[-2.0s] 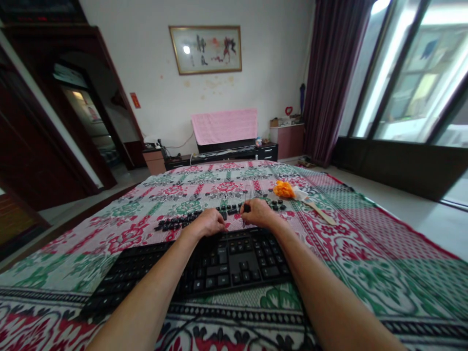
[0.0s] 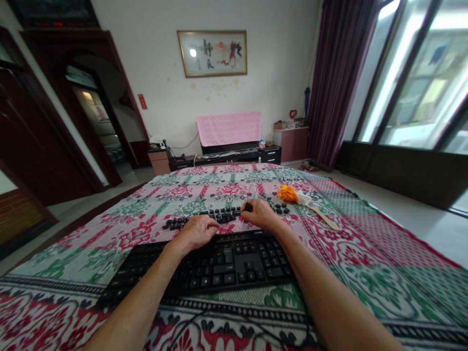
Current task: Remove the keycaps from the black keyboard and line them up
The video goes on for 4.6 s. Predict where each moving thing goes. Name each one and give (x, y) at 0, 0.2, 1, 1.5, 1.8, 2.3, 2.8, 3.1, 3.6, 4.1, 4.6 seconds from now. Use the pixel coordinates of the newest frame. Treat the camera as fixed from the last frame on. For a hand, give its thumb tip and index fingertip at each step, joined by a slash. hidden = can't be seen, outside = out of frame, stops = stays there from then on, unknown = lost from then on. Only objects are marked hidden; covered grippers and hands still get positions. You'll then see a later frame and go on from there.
wire keycap puller with black handle: (249, 207) (242, 209) (232, 228) (235, 227) (236, 228) (236, 233) (235, 233) (233, 236) (231, 240) (229, 234) (233, 230)
left hand: (216, 228)/(220, 228) (212, 235)/(216, 235) (210, 239)/(218, 237) (211, 238)/(218, 237) (211, 238)/(218, 237) (211, 239)/(218, 236) (211, 238)/(218, 236) (210, 238)/(218, 237) (211, 239)/(218, 237) (212, 241)/(219, 238) (215, 283)/(216, 234)
right hand: (244, 215)/(241, 214) (235, 219)/(232, 217) (230, 238)/(225, 236) (231, 239)/(228, 236) (229, 236)/(230, 242) (233, 243)/(227, 246) (232, 246)/(226, 248) (232, 246)/(225, 250) (231, 249)/(223, 253) (227, 243)/(223, 247) (225, 241)/(226, 241)

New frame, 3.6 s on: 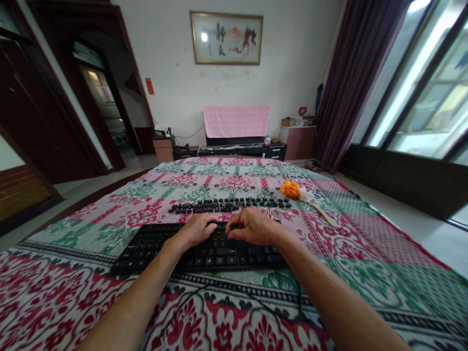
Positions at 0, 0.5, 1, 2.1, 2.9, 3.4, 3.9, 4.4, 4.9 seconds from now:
wire keycap puller with black handle: (235, 226) (234, 221) (238, 218) (234, 217) (237, 205) (234, 209) (234, 208) (237, 207) (238, 206)
left hand: (215, 225)/(222, 224) (217, 227)/(223, 225) (217, 264)/(220, 221) (222, 268)/(225, 223) (229, 239)/(231, 217) (230, 235)/(232, 230) (229, 231)/(226, 228) (229, 234)/(232, 227) (223, 228)/(230, 222)
right hand: (236, 234)/(228, 237) (232, 229)/(228, 232) (230, 227)/(230, 227) (232, 229)/(230, 231) (233, 213)/(229, 216) (230, 218)/(226, 219) (231, 217)/(225, 220) (232, 216)/(228, 216) (232, 213)/(230, 213)

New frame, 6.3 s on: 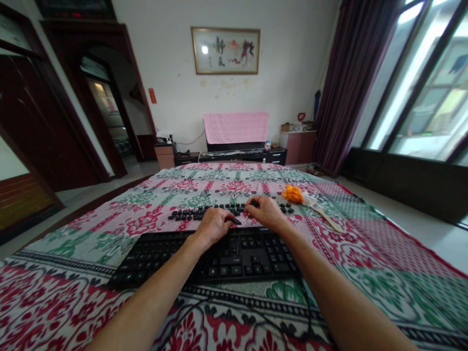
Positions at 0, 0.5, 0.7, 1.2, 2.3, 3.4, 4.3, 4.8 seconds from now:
large black keycap: (236, 221) (247, 222) (246, 223) (247, 221) (246, 216) hidden (244, 217) (244, 217)
left hand: (231, 222)/(237, 221) (241, 222)/(247, 221) (242, 222)/(245, 218) (245, 225)/(244, 225) (243, 220)/(242, 219) (244, 218)/(243, 218) (237, 245)/(237, 247) (235, 243)/(235, 247)
right hand: (248, 208)/(246, 209) (255, 208)/(254, 209) (256, 208)/(254, 210) (255, 209)/(254, 211) (256, 208)/(255, 211) (252, 210)/(250, 210) stops

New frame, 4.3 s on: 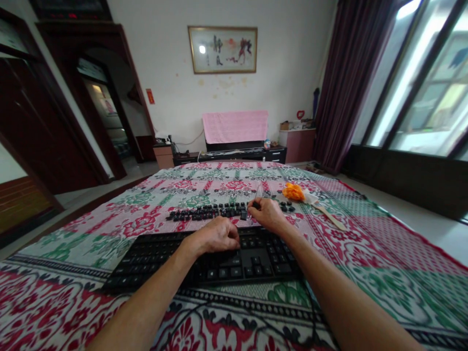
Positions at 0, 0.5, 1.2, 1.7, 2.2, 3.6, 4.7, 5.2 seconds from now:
wire keycap puller with black handle: (257, 205) (256, 205) (256, 206) (256, 206) (257, 206) (257, 213) (258, 220) (256, 219)
left hand: (237, 245)/(236, 247) (234, 243)/(235, 247) (237, 241)/(236, 246) (231, 243)/(232, 246) (234, 241)/(238, 241) (218, 227)/(225, 230) stops
right hand: (252, 208)/(249, 210) (251, 209)/(248, 211) (251, 210)/(248, 212) (250, 209)/(248, 212) (251, 211)/(249, 213) (248, 222)/(248, 225) (249, 233)/(249, 232) (249, 233)/(249, 234)

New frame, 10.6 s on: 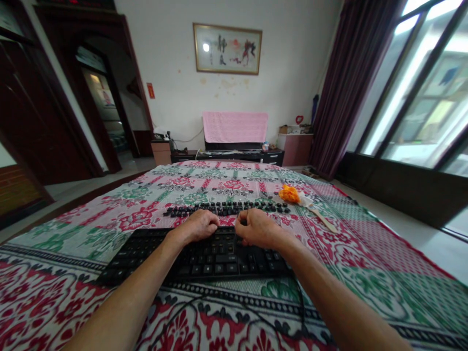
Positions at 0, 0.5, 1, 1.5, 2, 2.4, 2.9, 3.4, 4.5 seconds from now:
black keycap: hidden hidden (236, 224) (234, 223) (231, 220) (230, 214) stops
left hand: (214, 227)/(219, 229) (213, 227)/(220, 230) (234, 223)/(237, 222) (230, 225)/(231, 227) (228, 224)/(229, 226) stops
right hand: (238, 228)/(239, 234) (241, 219)/(240, 225) (235, 216)/(237, 218) (239, 224)/(237, 222) (245, 241)/(241, 241) (261, 217)/(261, 218) (255, 220)/(251, 219) (252, 217)/(248, 216) (253, 214)/(251, 214)

